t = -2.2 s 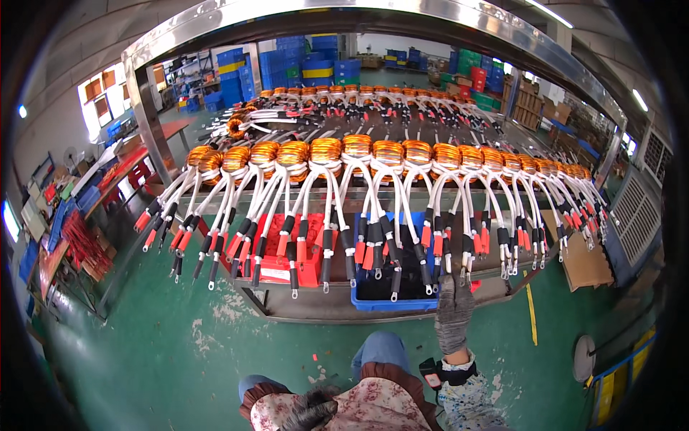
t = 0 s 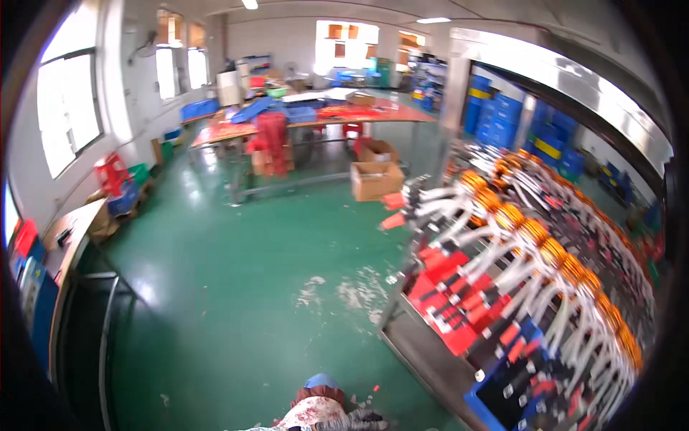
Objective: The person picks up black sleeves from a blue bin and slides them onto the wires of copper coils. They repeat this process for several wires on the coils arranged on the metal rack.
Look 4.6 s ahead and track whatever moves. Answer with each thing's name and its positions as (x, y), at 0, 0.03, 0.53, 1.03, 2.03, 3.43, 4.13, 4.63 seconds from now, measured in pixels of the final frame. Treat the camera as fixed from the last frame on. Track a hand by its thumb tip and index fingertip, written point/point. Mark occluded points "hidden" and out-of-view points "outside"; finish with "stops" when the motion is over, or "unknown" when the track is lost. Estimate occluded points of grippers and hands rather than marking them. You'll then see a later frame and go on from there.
left hand: (385, 430)/(397, 419) (389, 428)/(400, 417) (411, 410)/(416, 399) outside outside outside outside outside
right hand: (405, 408)/(404, 408) (406, 407)/(406, 407) (407, 408)/(405, 408) outside outside (556, 429)/outside outside outside

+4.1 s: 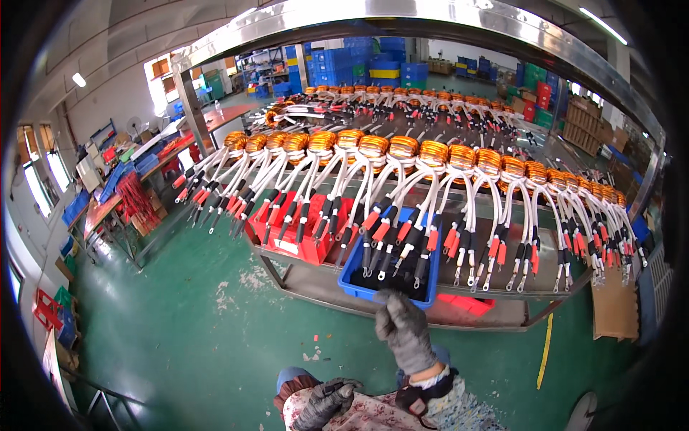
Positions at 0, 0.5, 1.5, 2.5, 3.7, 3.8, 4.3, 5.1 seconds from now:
bunch of black sleeves: (340, 394) (340, 396) (350, 401) (352, 403) (342, 400) (352, 398) (356, 398) (347, 399)
black sleeve: hidden hidden hidden hidden (438, 299) (458, 297) (467, 261) hidden
left hand: (349, 390)/(356, 391) (349, 393)/(354, 391) (361, 403)/(366, 403) (361, 400)/(357, 412) (336, 389)/(353, 402) (348, 386)/(356, 404) (362, 391)/(361, 411) (332, 389)/(362, 397)
right hand: (395, 302)/(376, 303) (399, 277)/(386, 277) (420, 269)/(406, 274) (432, 280)/(410, 286) (451, 313)/(438, 310) (472, 298)/(452, 297) (468, 271)/(450, 268) (468, 279)/(447, 286)

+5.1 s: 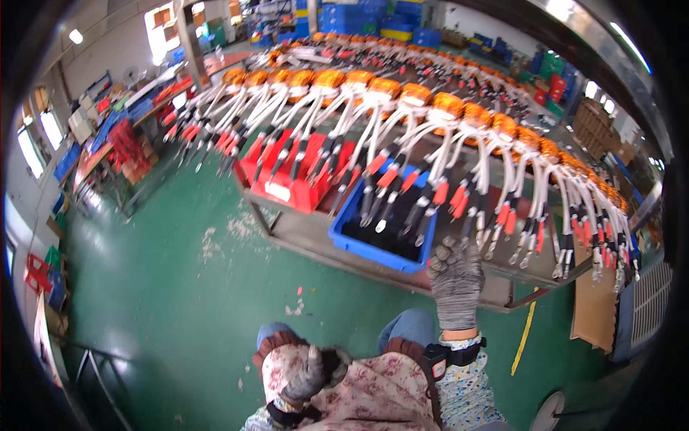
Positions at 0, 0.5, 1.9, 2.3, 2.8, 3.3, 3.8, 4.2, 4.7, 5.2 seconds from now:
bunch of black sleeves: (332, 363) (325, 357) (346, 363) (347, 368) (345, 367) (345, 367) (344, 367) (333, 363) hidden hidden
black sleeve: hidden hidden (484, 257) (481, 247) (485, 243) (487, 237) (490, 230) stops
left hand: (318, 351)/(347, 361) (310, 338)/(345, 359) (347, 353)/(346, 373) (353, 360)/(352, 381) (348, 359)/(344, 379) (353, 364)/(340, 388) (344, 357)/(346, 382) (330, 356)/(340, 375) (331, 357)/(346, 367) (330, 360)/(345, 365)
right hand: (473, 246)/(450, 250) (328, 363)/(334, 347) (486, 256)/(475, 258) (485, 243)/(471, 245) (470, 240)/(479, 239) (478, 234)/(468, 240) (494, 234)/(476, 246) (341, 354)/(340, 342) (335, 352)/(332, 339) (356, 307)/(350, 299)

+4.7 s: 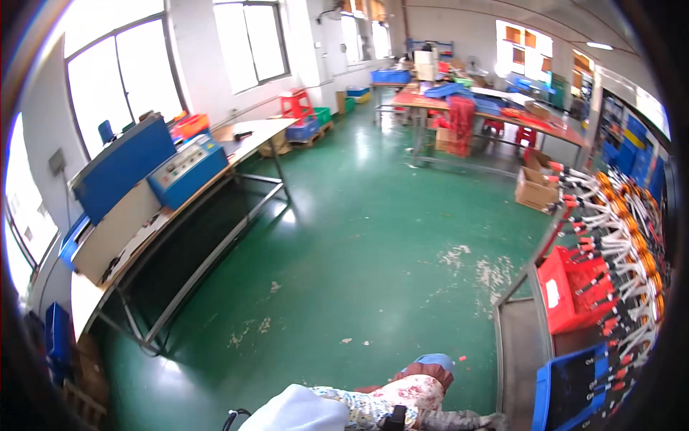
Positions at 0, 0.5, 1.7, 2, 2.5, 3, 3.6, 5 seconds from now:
left hand: (479, 427)/outside (476, 428)/outside outside outside outside outside outside (486, 423)/(483, 430)
right hand: (472, 425)/(482, 417) (517, 416)/(518, 408) unknown

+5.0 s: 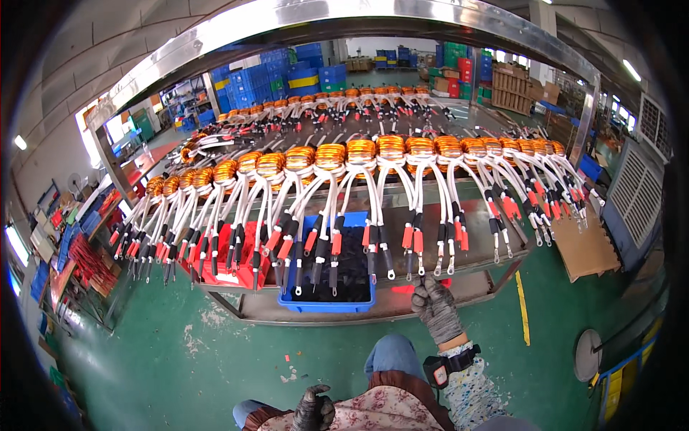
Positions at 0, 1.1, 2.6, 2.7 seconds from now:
black sleeve: (422, 280) (419, 278) (426, 260) (427, 260)
right hand: (430, 277)/(421, 281) (430, 274)/(415, 280) (422, 268)/(416, 261) (422, 268)/(417, 261)

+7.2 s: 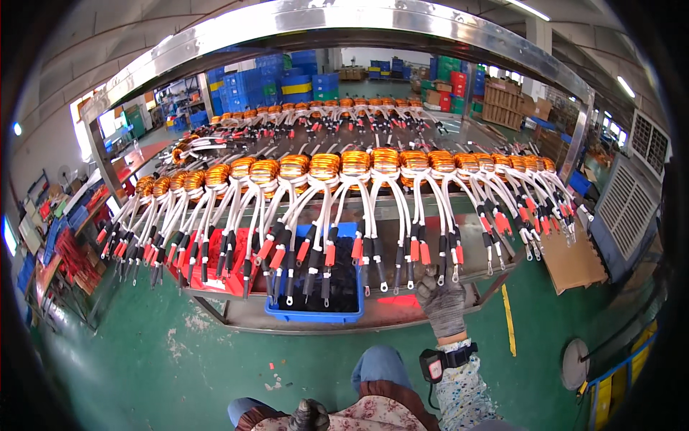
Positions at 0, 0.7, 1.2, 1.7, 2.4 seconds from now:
left hand: (308, 407)/(322, 424) (299, 395)/(329, 406) (295, 400)/(323, 403) (292, 401)/(319, 398) (300, 399)/(318, 400)
right hand: (453, 266)/(434, 270) (338, 400)/(338, 391) (314, 421)/(310, 410) (310, 421)/(308, 408) (465, 289)/(450, 288)

